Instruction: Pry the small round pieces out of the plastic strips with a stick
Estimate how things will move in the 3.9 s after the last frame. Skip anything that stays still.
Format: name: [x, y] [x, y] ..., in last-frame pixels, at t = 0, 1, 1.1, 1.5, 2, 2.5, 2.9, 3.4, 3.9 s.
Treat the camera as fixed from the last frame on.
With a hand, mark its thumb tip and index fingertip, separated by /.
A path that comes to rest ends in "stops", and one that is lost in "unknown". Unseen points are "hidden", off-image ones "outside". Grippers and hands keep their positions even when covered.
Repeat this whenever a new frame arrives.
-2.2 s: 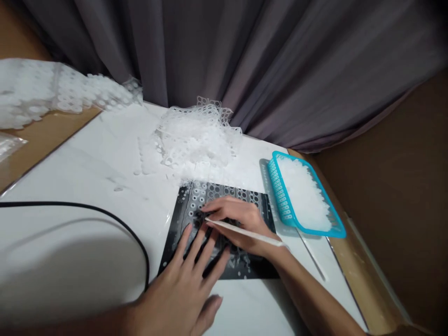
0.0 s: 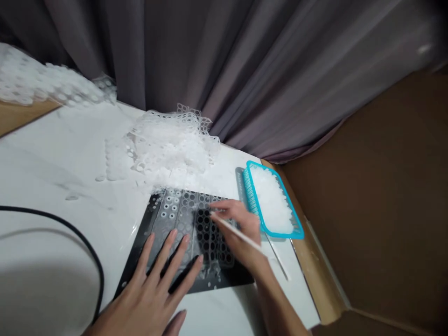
white flat stick: [238, 233] [208, 236] [207, 238] [205, 223] [287, 194] [198, 223] [201, 234] [204, 214] [200, 224]
right hand: [220, 214]/[219, 218] [181, 226]/[177, 230] [180, 227]/[177, 231] [182, 209]/[178, 217] [258, 185]/[259, 187] [171, 221]/[169, 228] [171, 226]/[166, 232] [175, 203]/[174, 209] [173, 217]/[171, 222]

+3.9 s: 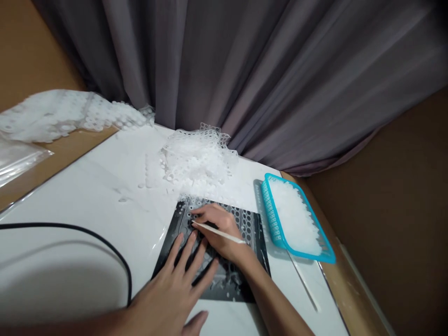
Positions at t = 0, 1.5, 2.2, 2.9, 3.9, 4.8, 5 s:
white flat stick: [219, 232] [265, 197] [225, 230] [228, 247] [219, 260] [309, 200] [271, 211]
left hand: [201, 305]/[220, 261] [197, 298]/[219, 260] [209, 305]/[221, 259] [211, 307]/[217, 261] [210, 308]/[217, 265] [208, 303]/[223, 258] [210, 303]/[223, 257]
right hand: [196, 223]/[193, 228] [245, 189]/[242, 187] [200, 225]/[198, 229] [202, 234]/[197, 235] [199, 226]/[197, 233] [279, 195]/[281, 198] [236, 206]/[235, 209]

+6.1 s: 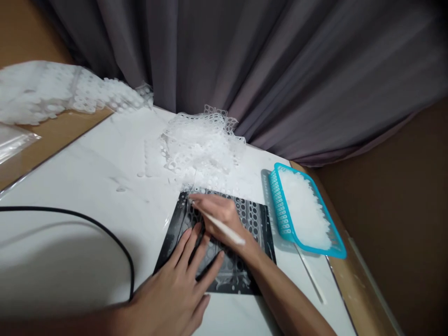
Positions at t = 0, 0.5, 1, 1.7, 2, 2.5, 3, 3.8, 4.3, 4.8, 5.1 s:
white flat stick: [220, 225] [325, 206] [242, 230] [234, 231] [229, 244] [271, 201] [313, 203] [227, 228] [222, 242] [224, 206] [339, 222]
left hand: [206, 288]/[225, 253] [215, 300]/[229, 256] stops
right hand: [197, 206]/[193, 212] [302, 196]/[302, 199] [216, 221]/[214, 226] [209, 219]/[204, 222] [203, 217]/[201, 225] [240, 185]/[239, 191] [273, 193]/[272, 195] [201, 217]/[195, 222] [197, 217]/[193, 220] [202, 195]/[198, 201] [292, 194]/[290, 199]

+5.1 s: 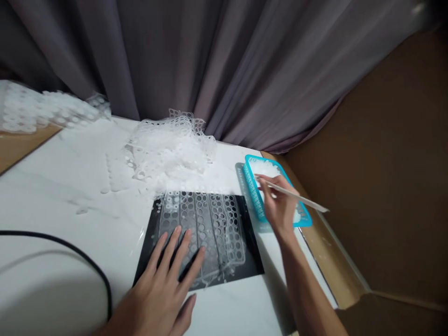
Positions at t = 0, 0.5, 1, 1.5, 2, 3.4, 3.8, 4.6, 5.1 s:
white flat stick: [294, 196] [220, 219] [207, 227] [204, 236] [198, 227] [275, 194] [264, 193] [200, 228] [196, 241]
right hand: [257, 180]/[256, 185] [196, 206]/[197, 206] [183, 217]/[180, 220] [184, 211]/[178, 214] [182, 212]/[176, 215] [246, 177]/[246, 180] [232, 180]/[232, 181] [174, 217]/[168, 221] [174, 215]/[167, 222]

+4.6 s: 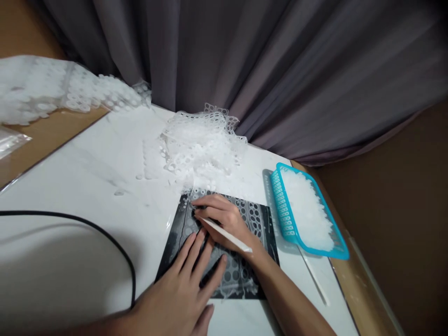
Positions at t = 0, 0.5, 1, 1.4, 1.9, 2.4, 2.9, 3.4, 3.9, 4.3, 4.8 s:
white flat stick: [226, 234] [220, 247] [230, 202] [328, 210] [233, 224] [233, 218] [231, 222] [232, 225] [234, 218] [231, 222] [217, 228]
left hand: [214, 298]/[229, 257] [218, 304]/[226, 259] [210, 298]/[230, 257] [208, 296]/[235, 261] [219, 303]/[228, 257] [218, 303]/[226, 258] [220, 304]/[227, 257] [218, 303]/[230, 256] [202, 294]/[228, 258] [211, 297]/[228, 257] [211, 300]/[230, 258]
right hand: [201, 216]/[195, 219] [200, 214]/[192, 220] [207, 188]/[203, 193] [301, 194]/[302, 194] [211, 210]/[207, 216] [207, 208]/[207, 213] [208, 208]/[205, 214] [207, 210]/[204, 215] [208, 206]/[206, 211] [207, 207]/[203, 212] [206, 201]/[198, 206]

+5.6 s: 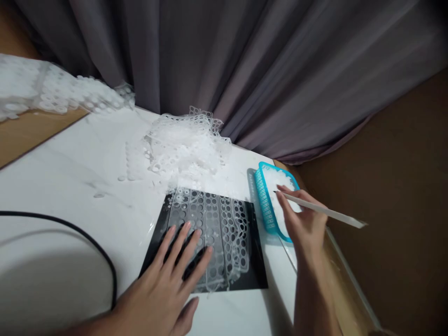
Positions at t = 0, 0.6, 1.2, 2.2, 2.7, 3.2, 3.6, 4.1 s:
white flat stick: [321, 209] [205, 221] [198, 232] [303, 209] [219, 203] [214, 213] [220, 195] [309, 205]
left hand: [204, 300]/[215, 252] [192, 292]/[213, 251] [197, 294]/[212, 251] [200, 297]/[214, 253] [196, 291]/[213, 251] [191, 291]/[212, 251] [190, 291]/[217, 252] [206, 299]/[217, 251]
right hand: [275, 191]/[278, 198] [183, 206]/[179, 210] [181, 208]/[177, 211] [277, 197]/[281, 197] [194, 197]/[192, 203] [193, 199]/[188, 206] [194, 183]/[193, 190] [279, 183]/[281, 188]

